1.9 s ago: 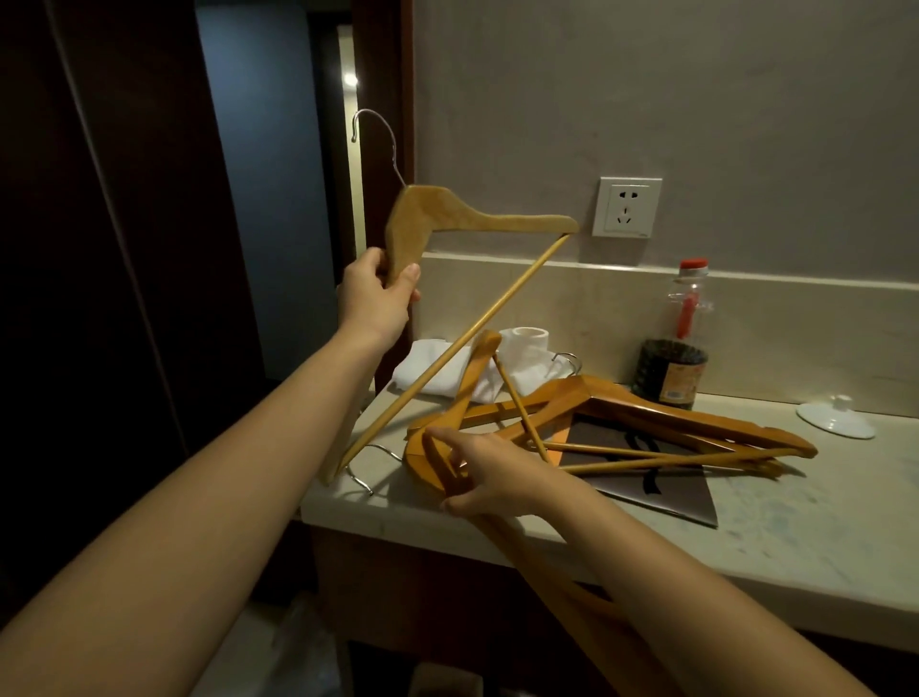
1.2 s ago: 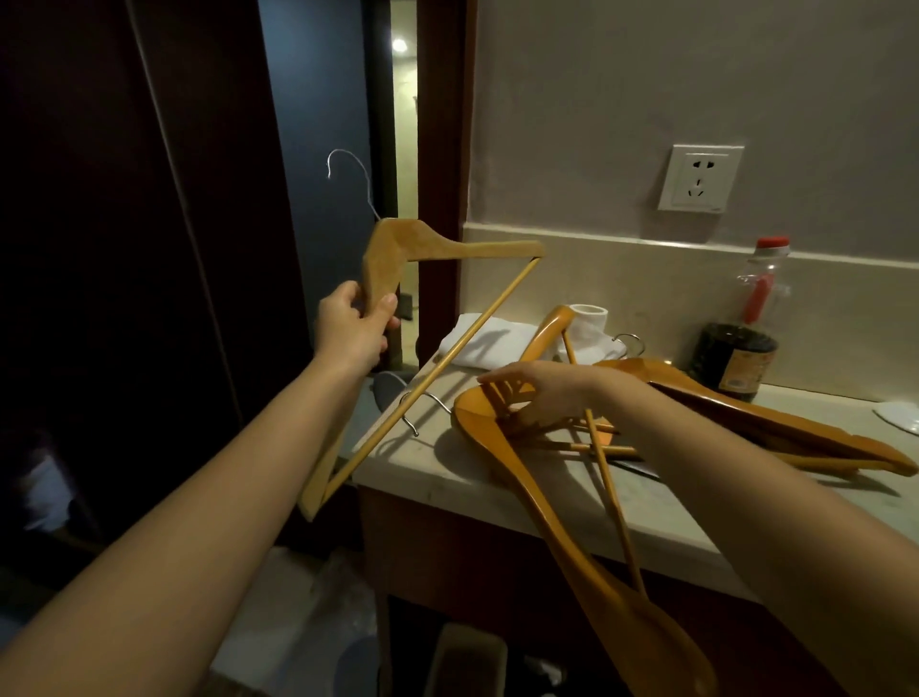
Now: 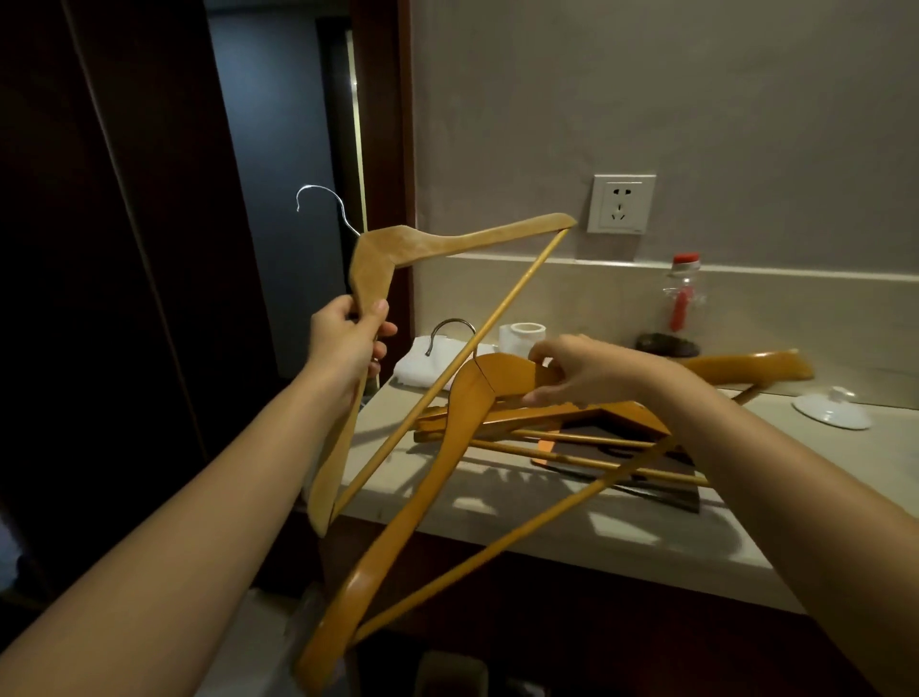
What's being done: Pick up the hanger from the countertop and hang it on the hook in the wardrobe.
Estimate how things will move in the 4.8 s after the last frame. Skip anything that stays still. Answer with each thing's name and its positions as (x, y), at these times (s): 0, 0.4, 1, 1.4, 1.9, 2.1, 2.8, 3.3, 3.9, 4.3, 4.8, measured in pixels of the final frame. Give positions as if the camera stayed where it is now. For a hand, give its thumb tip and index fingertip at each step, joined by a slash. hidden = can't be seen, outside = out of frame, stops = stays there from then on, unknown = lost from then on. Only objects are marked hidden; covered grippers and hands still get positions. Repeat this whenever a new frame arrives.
pale wooden hanger: (378, 253) (419, 263) outside outside hidden hidden outside outside outside outside outside
thick glossy wooden hanger: (488, 379) (548, 425) outside outside outside outside outside outside outside outside outside
left hand: (378, 297)/(383, 302) (416, 317)/(417, 323) outside outside unknown
right hand: (519, 396)/(522, 374) (579, 447)/(590, 447) outside outside outside outside outside outside outside outside outside

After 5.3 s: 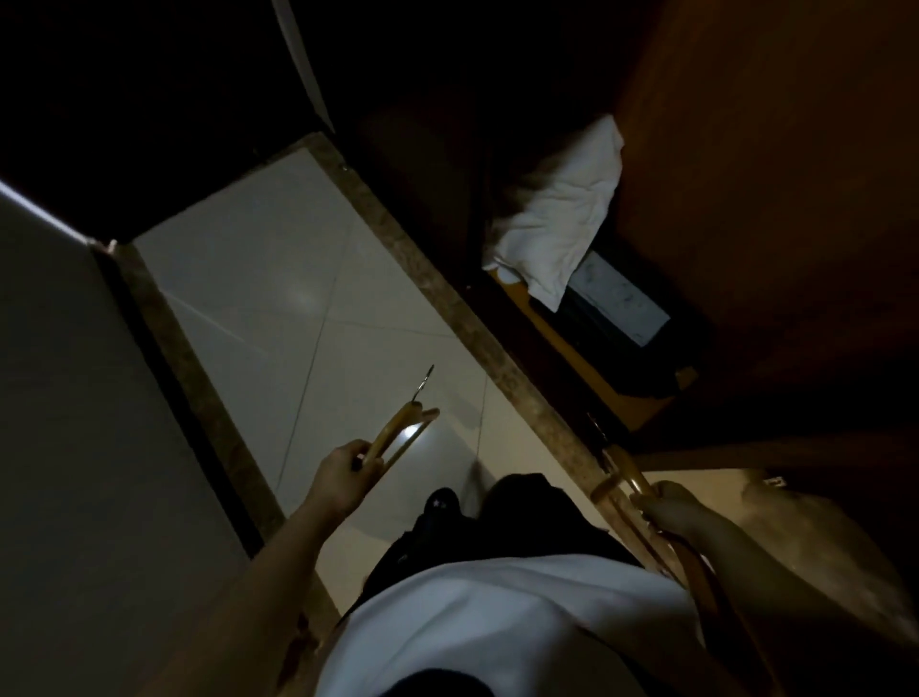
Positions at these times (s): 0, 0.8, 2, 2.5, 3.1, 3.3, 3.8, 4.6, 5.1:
pale wooden hanger: (405, 418) (519, 179) outside hidden hidden hidden hidden hidden hidden
thick glossy wooden hanger: (620, 467) (681, 191) outside hidden hidden hidden hidden hidden hidden
left hand: (379, 457)/(382, 457) (484, 211)/(474, 221) outside unknown
right hand: (627, 496)/(634, 507) (679, 220)/(678, 236) unknown

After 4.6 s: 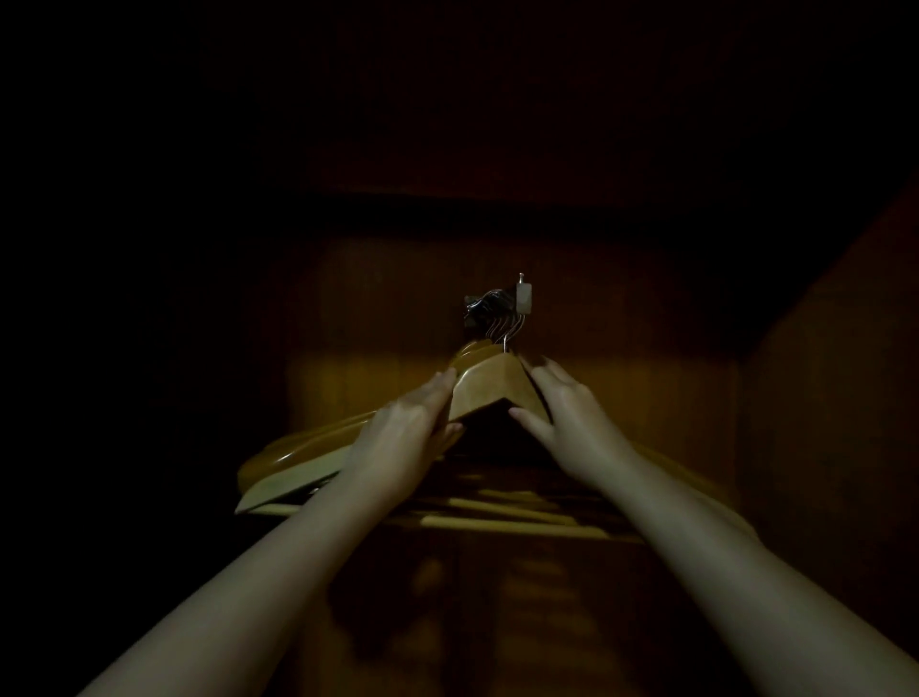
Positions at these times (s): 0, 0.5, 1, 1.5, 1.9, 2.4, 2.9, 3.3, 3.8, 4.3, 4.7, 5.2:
pale wooden hanger: (501, 379) (505, 383) (519, 392) hidden hidden hidden hidden hidden hidden hidden hidden hidden
left hand: (462, 422)/(459, 358) (452, 436)/(438, 375) outside/(677, 689) unknown
right hand: (507, 406)/(514, 361) (534, 453)/(539, 384) outside/(696, 666) unknown

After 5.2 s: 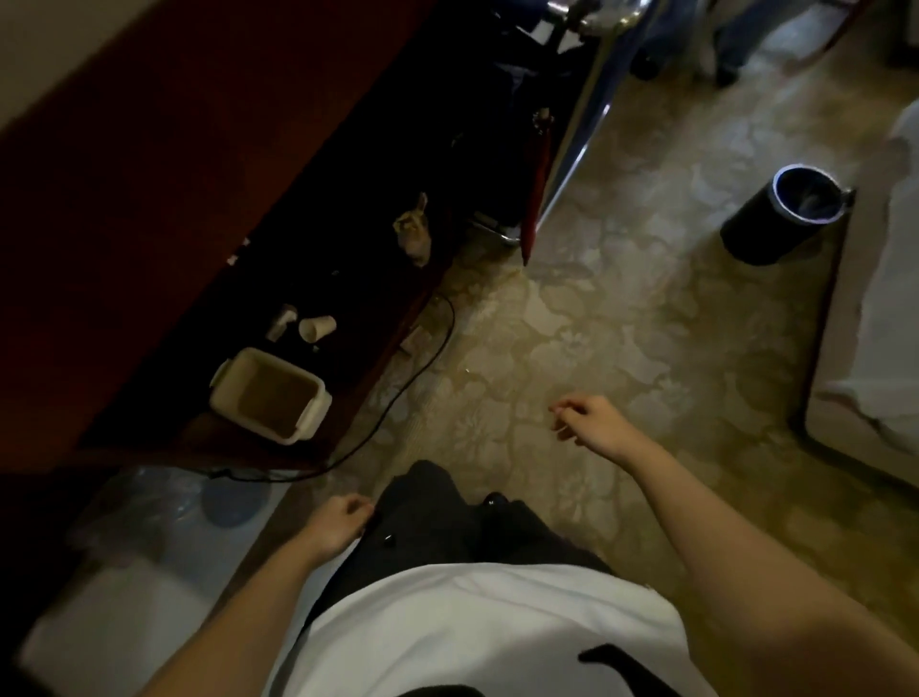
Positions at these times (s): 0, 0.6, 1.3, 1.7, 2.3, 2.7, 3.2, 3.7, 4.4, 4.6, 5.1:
left hand: (368, 509)/(374, 520) (393, 184)/(399, 183) outside outside outside outside unknown
right hand: (561, 410)/(551, 411) (432, 137)/(416, 140) outside outside outside outside outside outside outside outside outside

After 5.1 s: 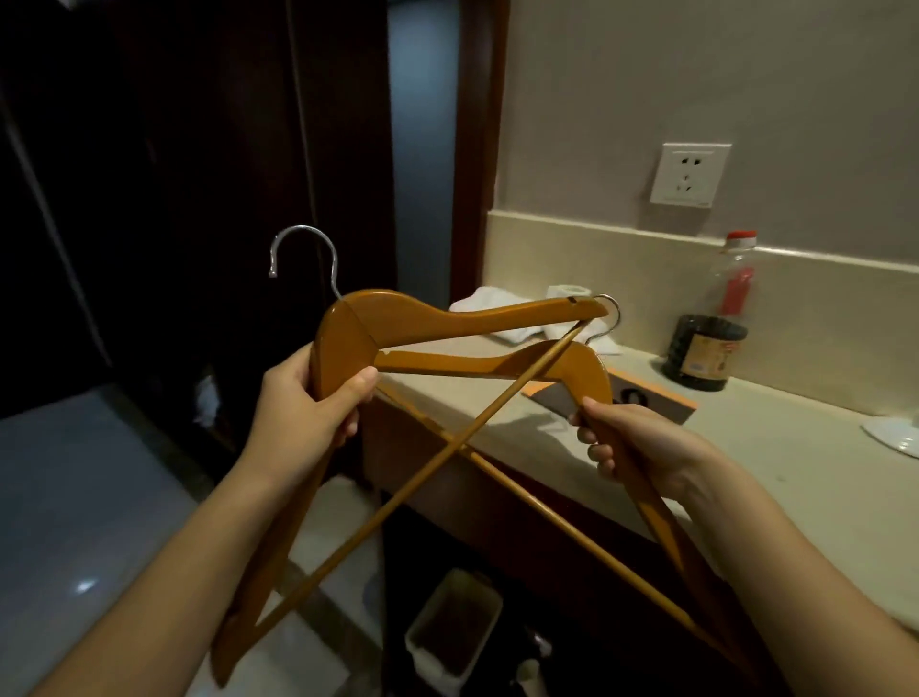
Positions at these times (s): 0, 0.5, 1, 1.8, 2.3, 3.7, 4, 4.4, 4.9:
notched brown wooden hanger: (358, 325) (66, 635) outside outside outside outside outside (24, 410) outside
notched brown wooden hanger: (572, 364) (388, 541) outside outside (169, 590) (115, 415) (119, 407) (150, 411) (105, 355)
left hand: (370, 366)/(370, 373) (81, 688)/outside outside outside outside outside outside (12, 424)/(9, 429) outside
right hand: (575, 401)/(570, 423) (400, 576)/(400, 605) outside outside (193, 599)/(196, 608) (129, 419)/(132, 426) (133, 409)/(137, 417) (161, 416)/(167, 423) (111, 359)/(116, 367)

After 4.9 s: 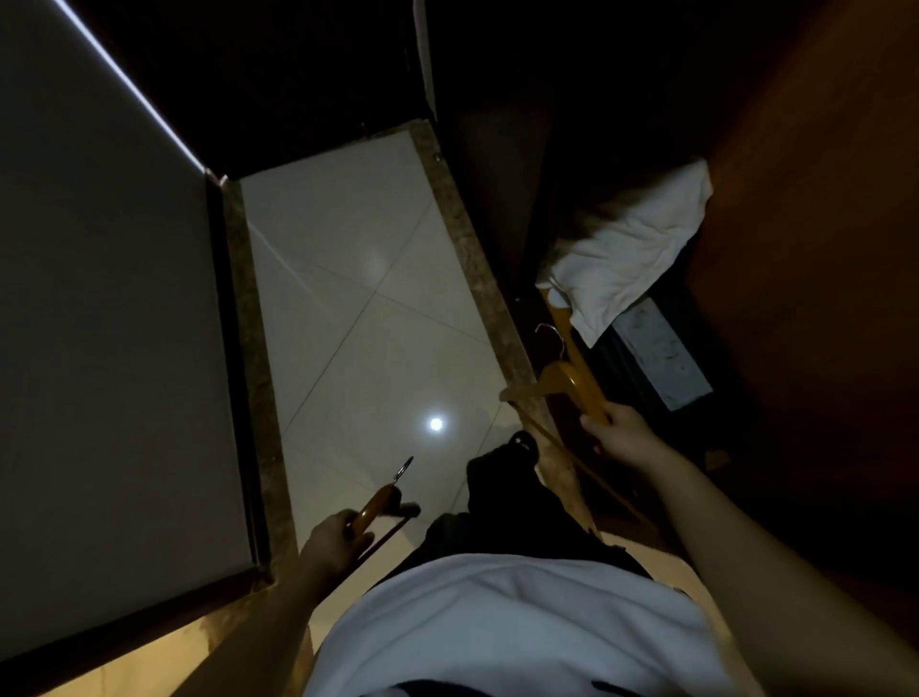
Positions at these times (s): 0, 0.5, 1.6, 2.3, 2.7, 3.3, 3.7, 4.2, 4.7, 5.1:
notched brown wooden hanger: (386, 500) (470, 311) outside hidden hidden hidden hidden hidden hidden hidden
notched brown wooden hanger: (563, 378) (629, 299) outside hidden hidden hidden hidden hidden hidden hidden
left hand: (368, 535)/(362, 524) (453, 337)/(450, 333) outside unknown
right hand: (582, 415)/(576, 413) (643, 324)/(643, 338) outside unknown

